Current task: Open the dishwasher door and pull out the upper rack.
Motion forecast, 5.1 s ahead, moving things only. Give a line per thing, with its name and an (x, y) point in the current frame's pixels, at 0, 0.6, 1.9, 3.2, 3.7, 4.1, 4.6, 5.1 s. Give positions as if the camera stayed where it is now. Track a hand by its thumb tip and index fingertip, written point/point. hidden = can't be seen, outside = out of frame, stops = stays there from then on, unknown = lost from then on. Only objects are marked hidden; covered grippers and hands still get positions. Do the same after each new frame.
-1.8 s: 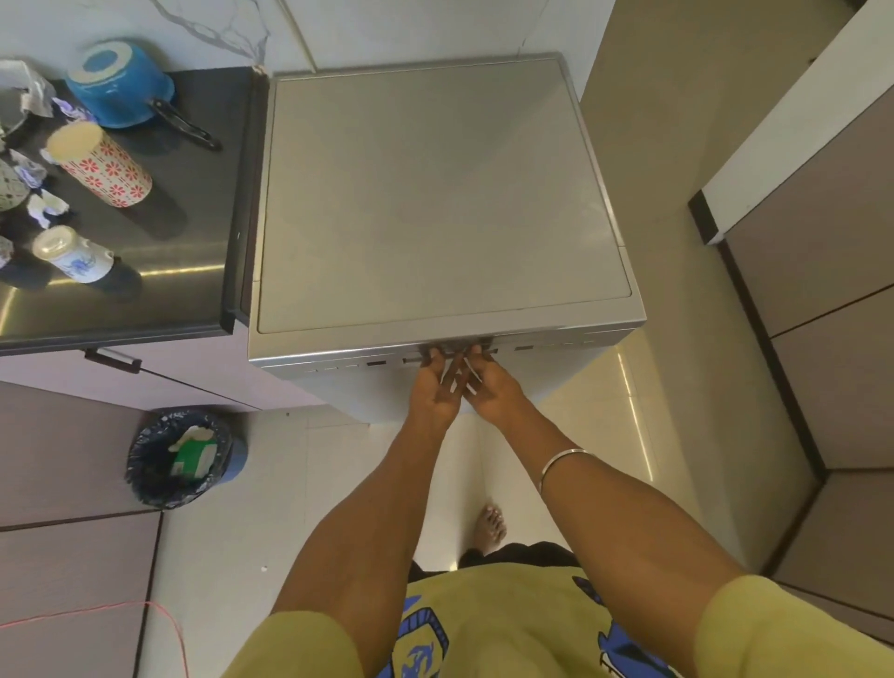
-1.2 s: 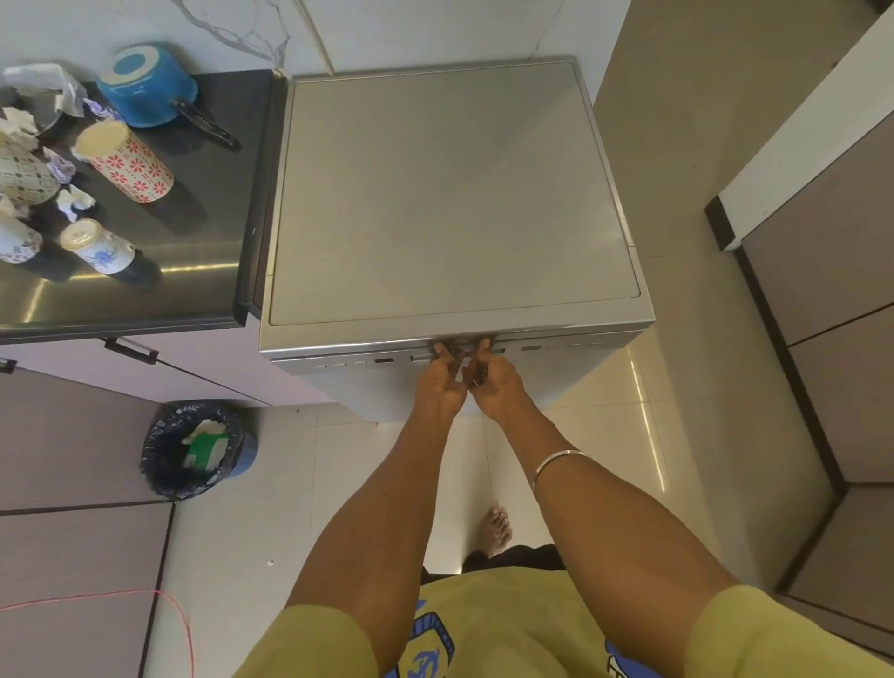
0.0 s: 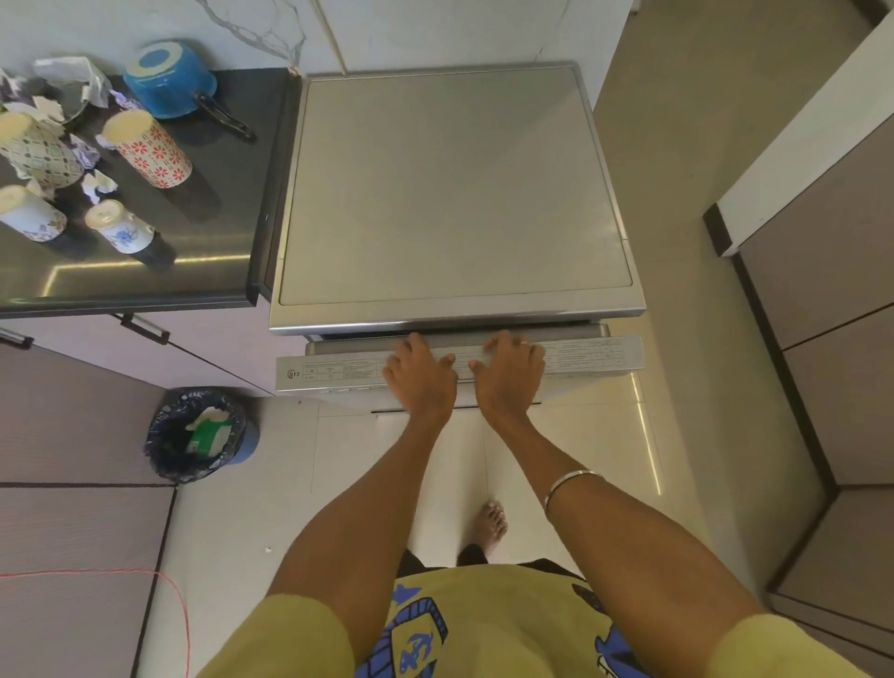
stainless steel dishwasher door: (461, 372) (463, 406) (465, 497) (460, 483) (464, 494) stops
left hand: (451, 353)/(423, 349) (455, 415)/(427, 380) (438, 648)/(442, 601) (445, 647)/(447, 605) (436, 613)/(435, 579) (445, 533)/(441, 507) (435, 452)/(428, 424) (434, 382)/(421, 353)
right hand: (470, 361)/(490, 349) (471, 423)/(494, 370) (513, 646)/(501, 598) (503, 640)/(493, 603) (501, 622)/(497, 581) (498, 541)/(500, 508) (501, 442)/(509, 409) (489, 379)/(496, 344)

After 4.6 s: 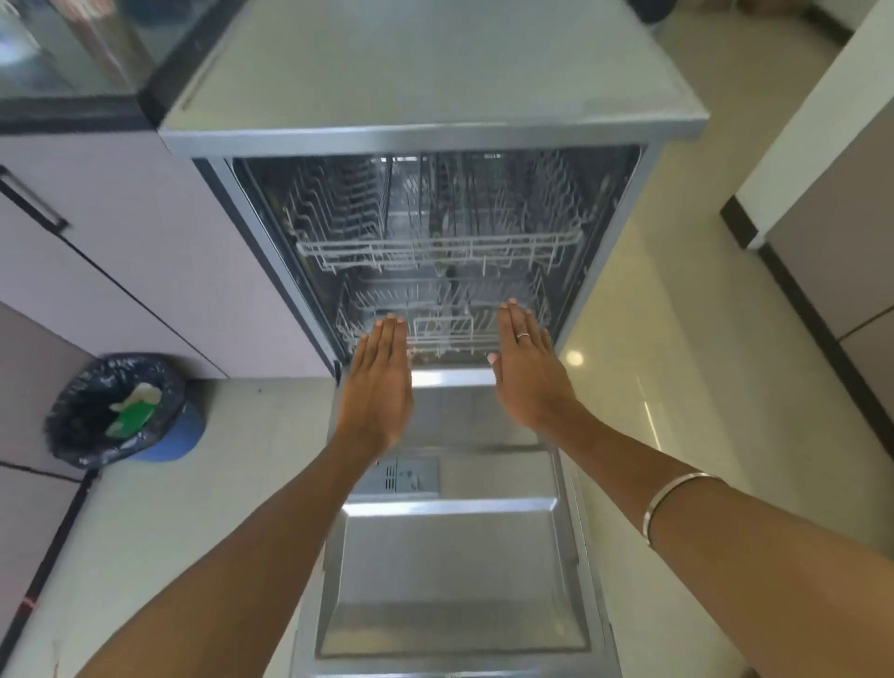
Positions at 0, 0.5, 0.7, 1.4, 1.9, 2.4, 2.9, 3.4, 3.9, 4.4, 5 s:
grey wire upper rack: (436, 212) (436, 212) (436, 212) (433, 206) (436, 223) (437, 265) (435, 312) (436, 357) (438, 377) (439, 372) (439, 357)
left hand: (402, 366)/(392, 321) (405, 273)/(389, 229) (417, 281)/(412, 226) (402, 259)/(414, 243) (399, 312)/(411, 283) (413, 361)/(411, 356) (415, 429)/(412, 455) (412, 510)/(406, 532) (409, 538)/(405, 551) (412, 549)/(405, 546) (402, 576)/(385, 522)
right hand: (498, 351)/(510, 301) (482, 271)/(492, 218) (495, 271)/(491, 216) (496, 262)/(485, 246) (490, 302)/(482, 283) (487, 368)/(491, 362) (484, 428)/(498, 457) (495, 502)/(507, 536) (495, 528)/(506, 565) (490, 535)/(500, 543) (507, 591)/(530, 571)

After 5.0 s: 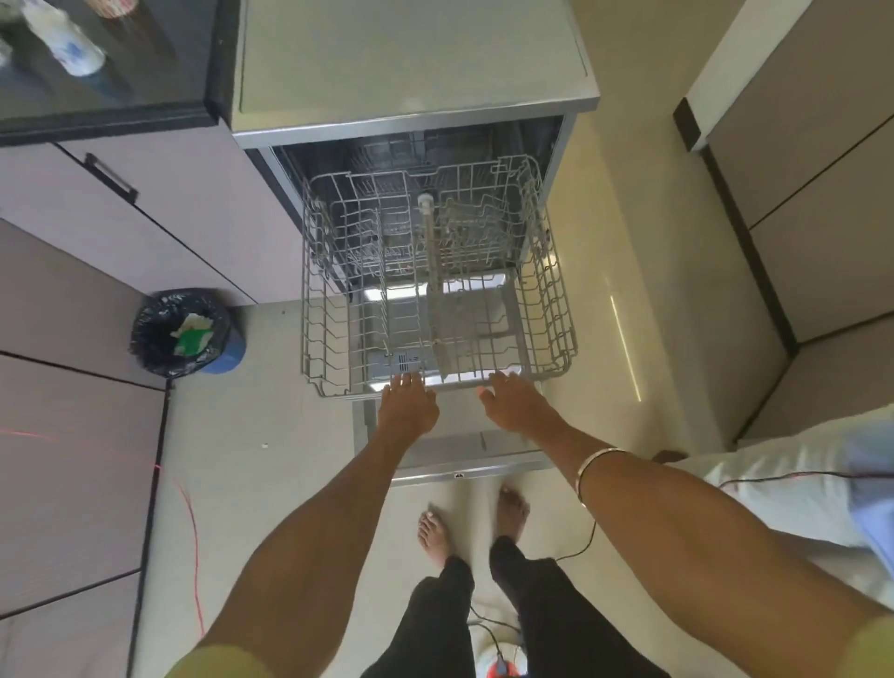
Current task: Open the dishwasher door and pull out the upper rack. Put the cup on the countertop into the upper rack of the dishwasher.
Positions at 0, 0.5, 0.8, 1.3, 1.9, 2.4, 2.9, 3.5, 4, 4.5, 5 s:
small white cup with blue flowers: (70, 45) (70, 45) (70, 45) (70, 45) (70, 45) (70, 45) (70, 45) (70, 45) (66, 37) (68, 37) (67, 23)
small white patterned cup: outside outside outside outside outside outside outside outside outside outside (2, 29)
left hand: (428, 390)/(414, 370) (417, 391)/(407, 379) (414, 398)/(398, 377) (344, 407)/(327, 400) (118, 457)/(112, 450) outside outside outside outside outside outside
right hand: (482, 388)/(495, 385) (483, 373)/(500, 376) (478, 370)/(489, 369) (429, 361)/(420, 356) (188, 392)/(226, 377) (75, 376)/(123, 362) (41, 247)/(68, 242) (25, 64)/(43, 60) (23, 43)/(49, 6) (22, 39)/(47, 9) (26, 25)/outside

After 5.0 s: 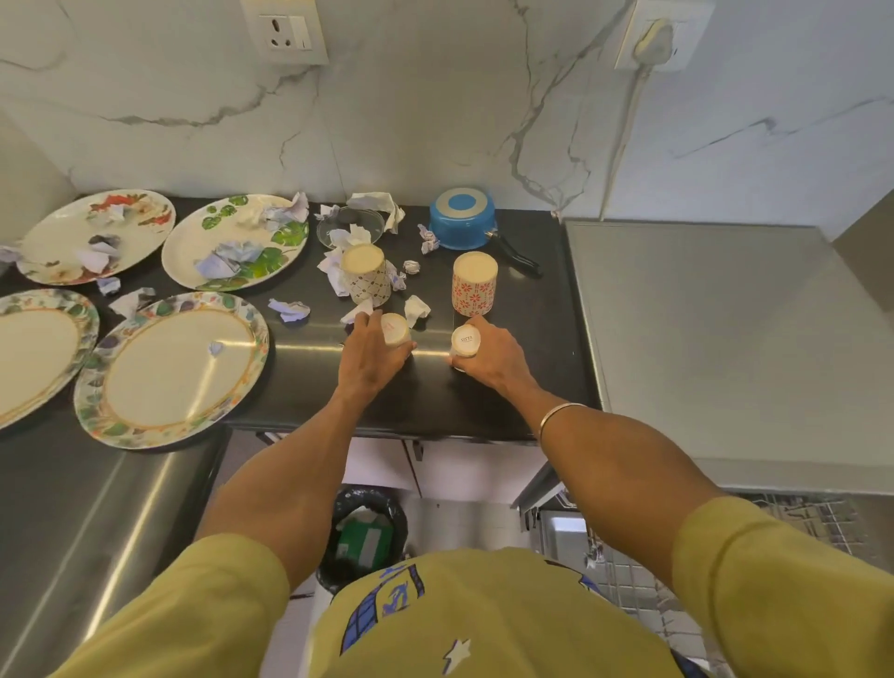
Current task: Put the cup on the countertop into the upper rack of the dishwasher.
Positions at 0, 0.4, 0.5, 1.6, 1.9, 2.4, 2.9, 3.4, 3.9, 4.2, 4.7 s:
small white cup with blue flowers: (465, 345) (483, 368) (489, 375) (622, 645) outside outside outside (743, 636) (675, 566) (642, 546) (622, 548)
small white patterned cup: (394, 333) (417, 356) (422, 359) (551, 542) (620, 600) (727, 665) (702, 634) (672, 554) (647, 517) (626, 512) (619, 517)
left hand: (416, 345)/(381, 314) (441, 373)/(409, 342) (443, 379)/(413, 345) (555, 590)/(551, 521) (626, 655)/(623, 575) outside/(726, 641) outside/(701, 606) (682, 587)/(669, 524) (641, 536)/(649, 505) (620, 523)/(632, 502) (612, 525)/(624, 493)
right hand: (449, 360)/(467, 330) (463, 385)/(486, 354) (467, 390)/(492, 362) (579, 641)/(634, 636) outside outside outside (713, 649)/(747, 619) (665, 580)/(673, 555) (640, 544)/(639, 531) (614, 558)/(624, 526)

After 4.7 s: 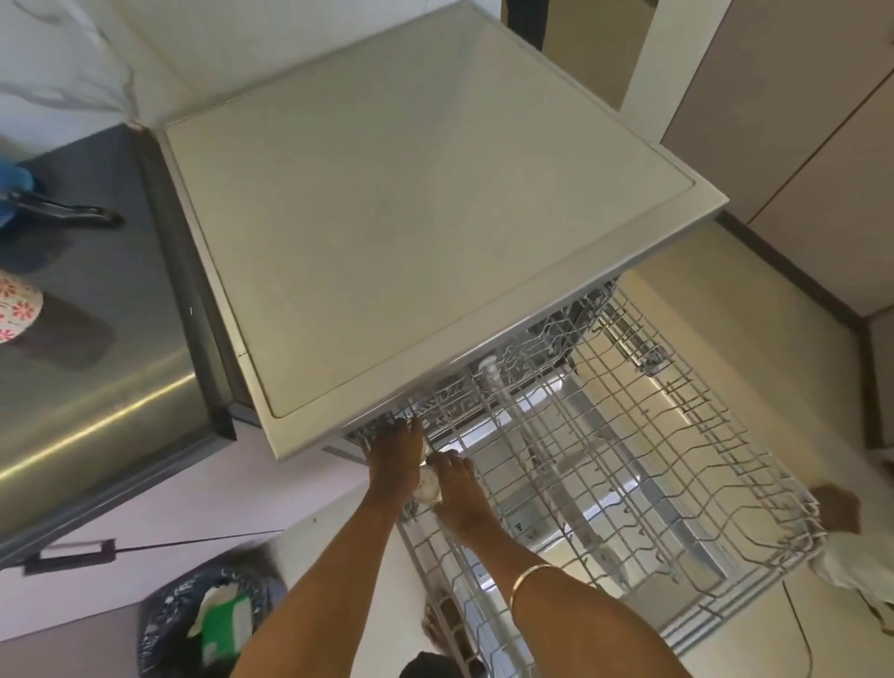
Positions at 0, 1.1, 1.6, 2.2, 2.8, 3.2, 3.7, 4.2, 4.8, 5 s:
red floral mug: (17, 306) (17, 306) (17, 306) (17, 306) (17, 306) outside (15, 293) outside (38, 340) (63, 392)
left hand: (415, 463)/(414, 419) (415, 603)/(384, 553) outside outside outside outside outside outside outside outside
right hand: (425, 501)/(425, 456) (472, 562)/(477, 532) outside outside outside outside outside outside outside outside

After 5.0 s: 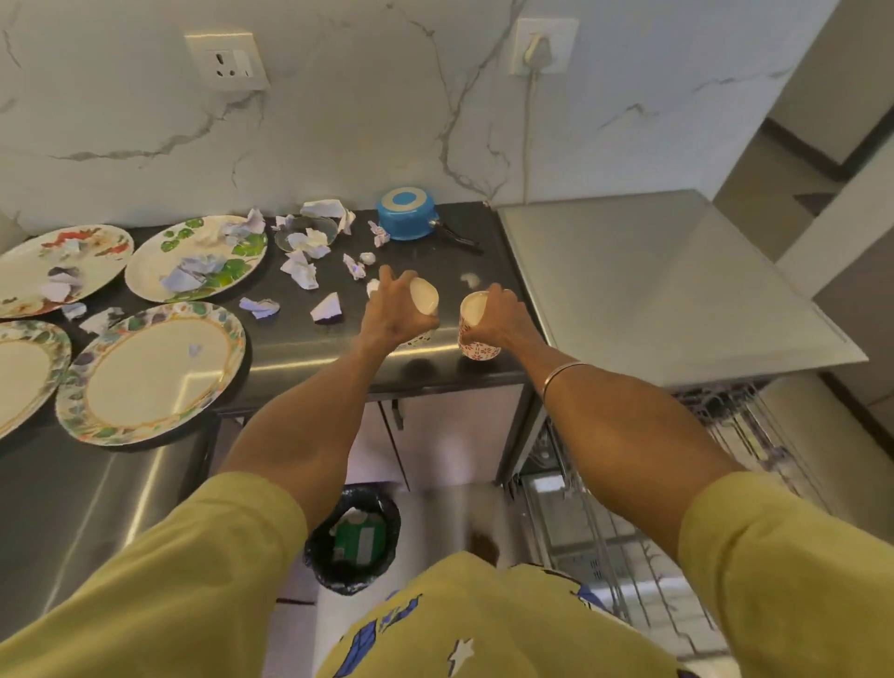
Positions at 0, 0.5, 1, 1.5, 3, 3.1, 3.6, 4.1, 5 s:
red floral mug: (478, 326) (544, 441) (694, 555) (835, 647) (640, 504) (632, 504) (619, 509) (631, 510) (631, 510)
cream mug with dark dotted pattern: (419, 310) (496, 418) (634, 504) (742, 575) (644, 561) (641, 563) (632, 566) stops
left hand: (443, 323)/(417, 281) (518, 454)/(502, 392) (669, 561)/(649, 485) (788, 636)/(760, 549) (672, 590)/(639, 545) (665, 590)/(628, 541) (660, 618)/(629, 552) (668, 619)/(629, 548) (560, 586)/(520, 561)
right hand: (460, 338)/(490, 295) (519, 460)/(561, 414) (659, 566)/(717, 514) (800, 655)/(850, 595) (629, 527)/(630, 483) (622, 528)/(621, 481) (618, 526)/(605, 486) (636, 526)/(630, 494) (610, 542)/(588, 521)

